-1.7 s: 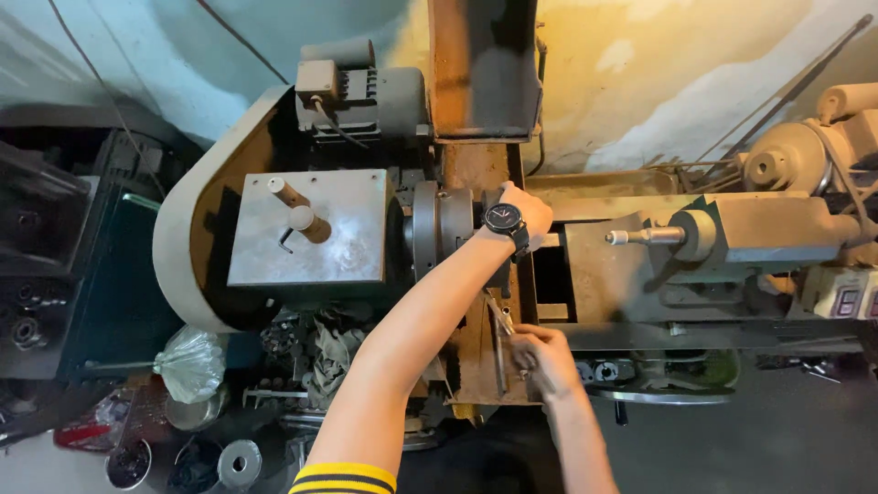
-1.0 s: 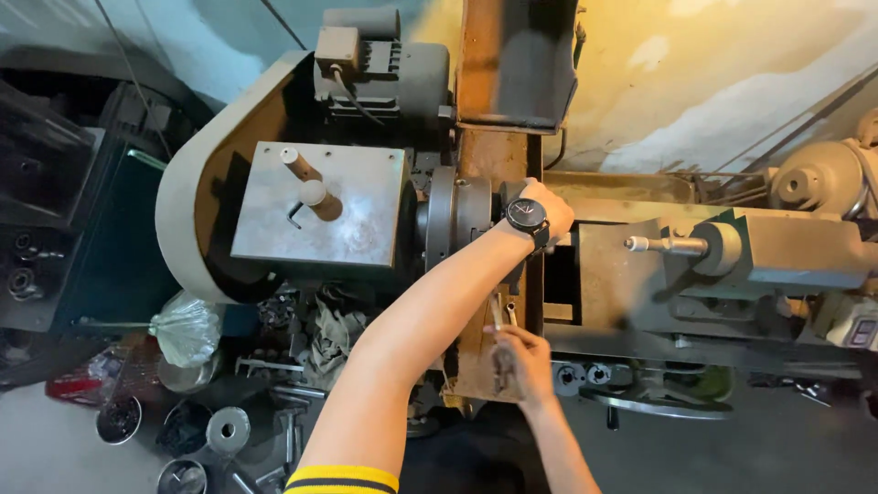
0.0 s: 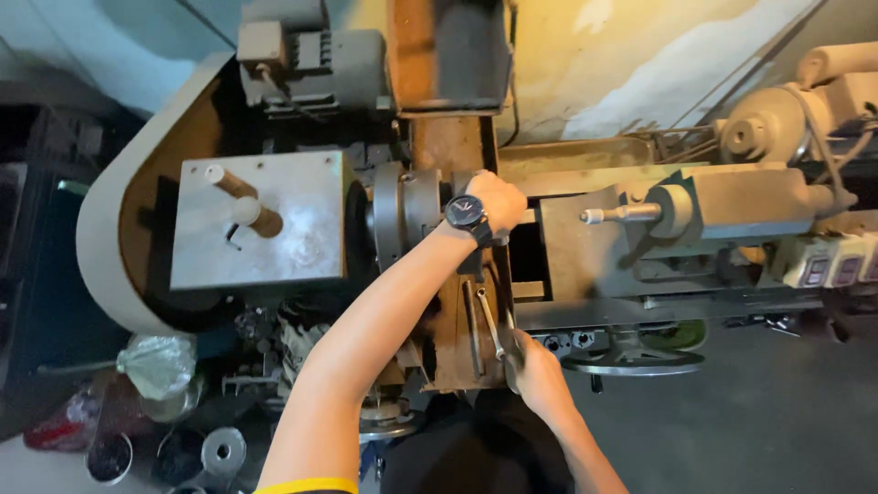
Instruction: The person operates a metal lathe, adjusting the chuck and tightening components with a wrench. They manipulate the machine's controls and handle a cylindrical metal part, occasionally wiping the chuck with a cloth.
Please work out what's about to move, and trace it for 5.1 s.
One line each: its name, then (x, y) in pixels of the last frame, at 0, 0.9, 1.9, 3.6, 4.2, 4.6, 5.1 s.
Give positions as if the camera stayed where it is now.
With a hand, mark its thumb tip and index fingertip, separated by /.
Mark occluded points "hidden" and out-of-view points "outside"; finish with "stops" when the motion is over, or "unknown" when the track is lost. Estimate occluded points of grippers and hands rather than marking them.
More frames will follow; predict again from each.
cylindrical metal plug gauge: (510, 365) (560, 344) (563, 265) hidden (317, 219) stops
green curved chuck guard: (450, 55) (450, 55) (450, 55) outside (510, 199) (500, 223) (500, 223)
small metal handwheel: (381, 428) (381, 428) (381, 428) (381, 428) (381, 428) (381, 428) (377, 409)
left hand: (506, 213)/(502, 213) (488, 205)/(488, 200) (560, 283)/(537, 255) outside (450, 349)/(421, 337) (317, 420)/(297, 427) (395, 418)/(397, 422)
right hand: (512, 355)/(514, 335) (571, 348)/(563, 339) (591, 280)/(585, 252) (549, 334)/(543, 322) (533, 421)/(523, 408) (499, 421)/(493, 408) (469, 425)/(465, 411)

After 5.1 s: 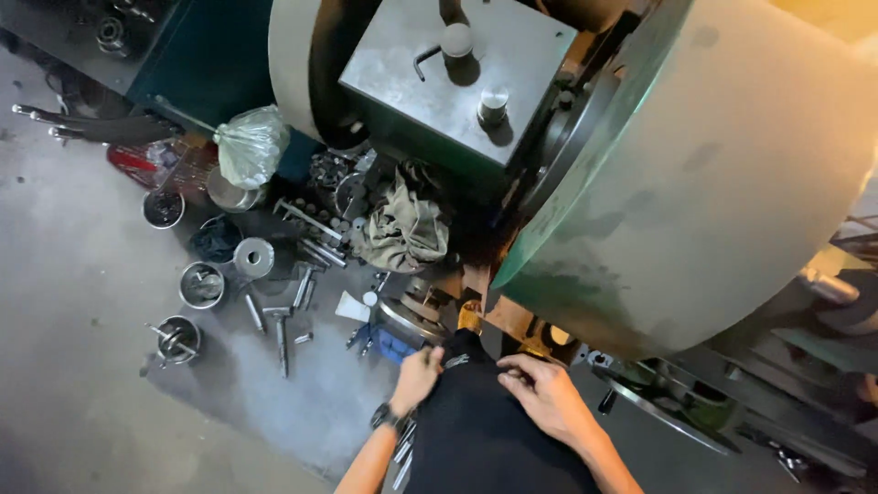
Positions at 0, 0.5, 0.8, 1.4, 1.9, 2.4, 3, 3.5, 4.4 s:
small metal handwheel: (410, 321) (407, 326) (416, 320) (415, 326) (417, 331) (414, 327) (409, 327) (423, 339) (423, 339)
grinding spindle carriage with motor: outside outside outside outside outside outside outside outside (826, 285)
left hand: (418, 338)/(416, 342) (436, 357)/(432, 361) (402, 330)/(399, 327) (400, 331)/(385, 323) (383, 302)/(372, 298) (380, 297)/(379, 311) (380, 298)/(375, 309) (447, 358)/(444, 353) (646, 440)/(645, 413)
right hand: (503, 380)/(503, 367) (498, 375)/(498, 362) (491, 364)/(491, 352) (487, 360)/(487, 348) (487, 356)/(487, 346) (488, 356)/(489, 347) (491, 360)/(491, 350) (606, 421)/(600, 418) (587, 431)/(575, 431)

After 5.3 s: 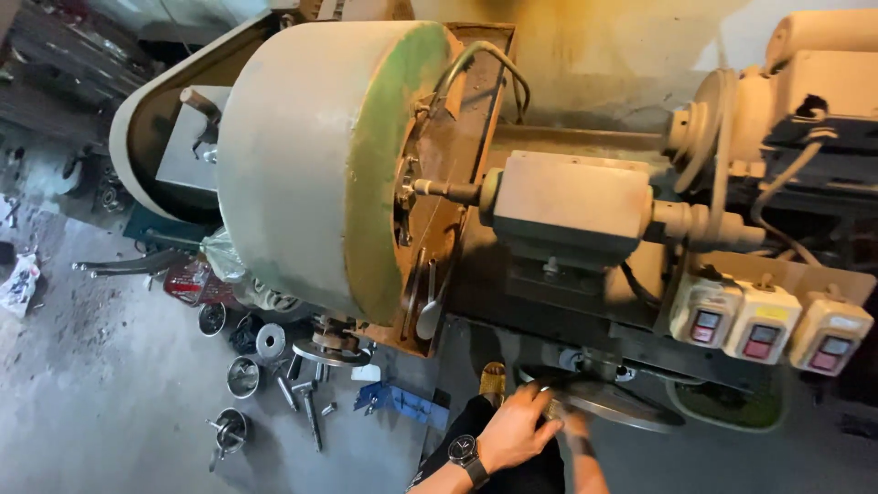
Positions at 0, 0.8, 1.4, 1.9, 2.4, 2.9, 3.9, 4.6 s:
small metal handwheel: (331, 353) (331, 353) (331, 353) (331, 353) (331, 353) (331, 353) (331, 353) (352, 343)
large metal handwheel with black handle: (601, 398) (617, 373) (617, 373) (617, 373) (617, 373) (602, 358) (610, 370) (613, 384)
grinding spindle carriage with motor: (571, 203) (554, 172) (554, 172) (554, 172) (554, 172) (549, 158) (556, 165) (596, 175)
left hand: (559, 424)/(553, 390) (668, 287)/(662, 242) (674, 266)/(677, 232) (676, 270)/(678, 233) (590, 270)/(599, 239) (592, 249)/(600, 198) (354, 355)/(326, 353) (337, 331)/(315, 333)
right hand: (557, 394)/(563, 381) (730, 296)/(781, 271) (772, 280)/(796, 266) (785, 279)/(804, 267) (724, 382)/(731, 375) (667, 396)/(675, 401) (631, 409)/(635, 422) (614, 419)/(631, 418)

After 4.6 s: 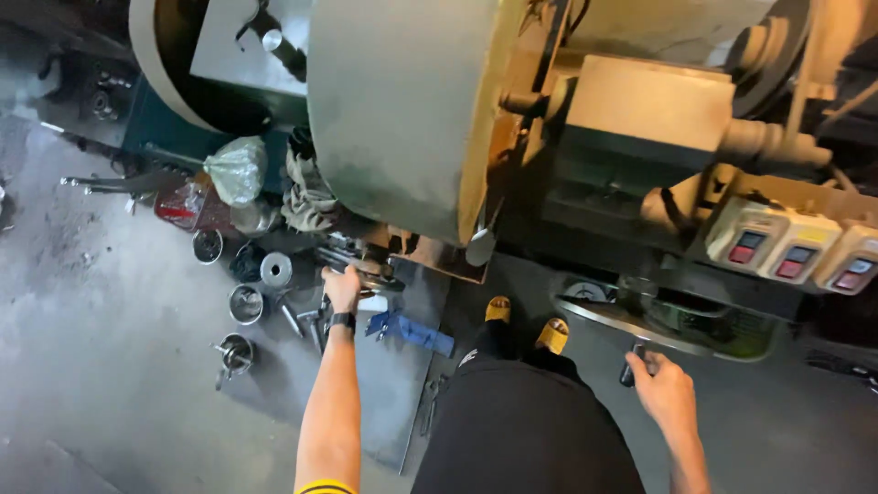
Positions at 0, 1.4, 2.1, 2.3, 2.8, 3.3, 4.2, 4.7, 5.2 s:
right hand: (631, 355)/(644, 355) (560, 105)/(546, 81) (557, 338)/(557, 323) (572, 340)/(573, 326) (609, 344)/(658, 322) (598, 339)/(634, 316) (471, 325)/(466, 277) stops

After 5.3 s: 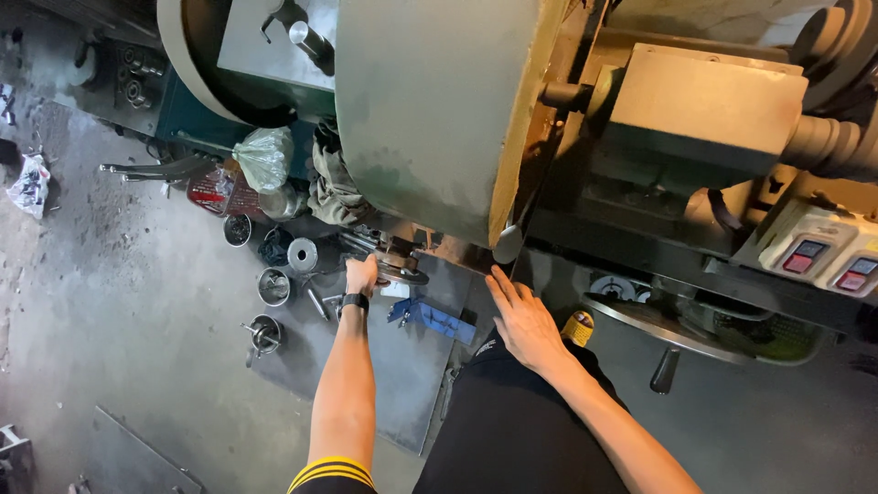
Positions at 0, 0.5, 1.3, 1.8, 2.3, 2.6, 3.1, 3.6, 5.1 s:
large metal handwheel with black handle: (665, 329) (665, 329) (665, 329) (665, 329) (659, 322) (671, 320) (672, 322) (649, 313) (669, 330)
grinding spindle carriage with motor: (705, 107) (705, 107) (705, 107) (705, 107) (705, 107) (693, 101) (694, 103) (686, 108) (722, 116)
left hand: (374, 253)/(361, 260) (373, 254)/(366, 263) (373, 256)/(373, 267) (374, 270)/(352, 286) (704, 260)/(730, 208) (705, 214)/(730, 141) (688, 214)/(723, 145) (688, 219)/(725, 145) (380, 256)/(363, 264)
right hand: (498, 322)/(492, 278) (497, 322)/(491, 279) (499, 323)/(491, 279) (650, 345)/(720, 323) (707, 354)/(708, 353) (646, 331)/(642, 340) (611, 324)/(610, 332) (707, 344)/(710, 350) (524, 343)/(525, 312)

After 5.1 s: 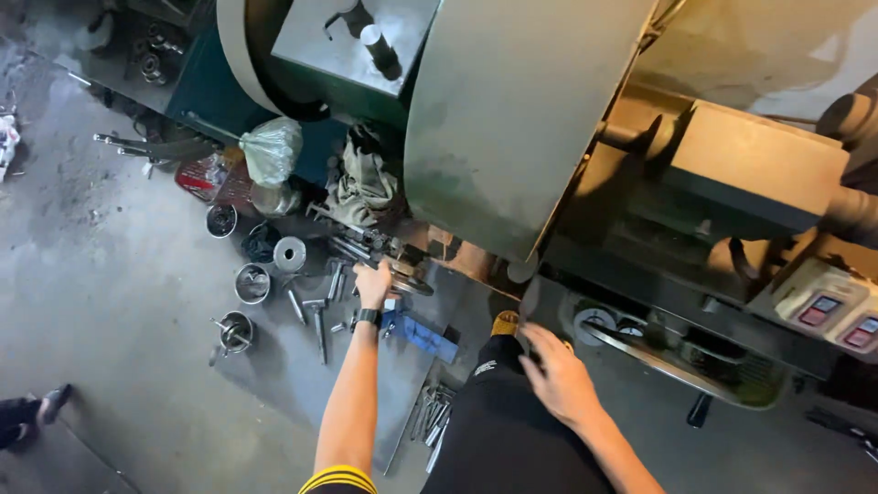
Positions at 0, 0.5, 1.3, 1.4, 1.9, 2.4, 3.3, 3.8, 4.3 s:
small metal handwheel: (401, 277) (398, 280) (422, 308) stops
large metal handwheel with black handle: (665, 364) (665, 364) (665, 364) (653, 358) (714, 378) (708, 377) (709, 376) (727, 388) (696, 371)
grinding spindle carriage with motor: (755, 167) (755, 167) (755, 167) (755, 167) (768, 164) (755, 162) (753, 157) (779, 166) (761, 159)
left hand: (381, 259)/(362, 265) (378, 263)/(362, 269) (595, 334)/(611, 309) (679, 308)/(713, 278) (732, 248)/(792, 193) (727, 241)/(784, 189) (728, 243)/(781, 189) (732, 241)/(788, 189) (738, 251)/(803, 195)
right hand: (525, 359)/(529, 329) (490, 341)/(494, 293) (700, 391)/(704, 401) (681, 384)/(676, 391) (638, 373)/(634, 381) (605, 359)/(599, 363) (593, 346)/(585, 357) (655, 379)/(652, 392) (693, 389)/(691, 398)

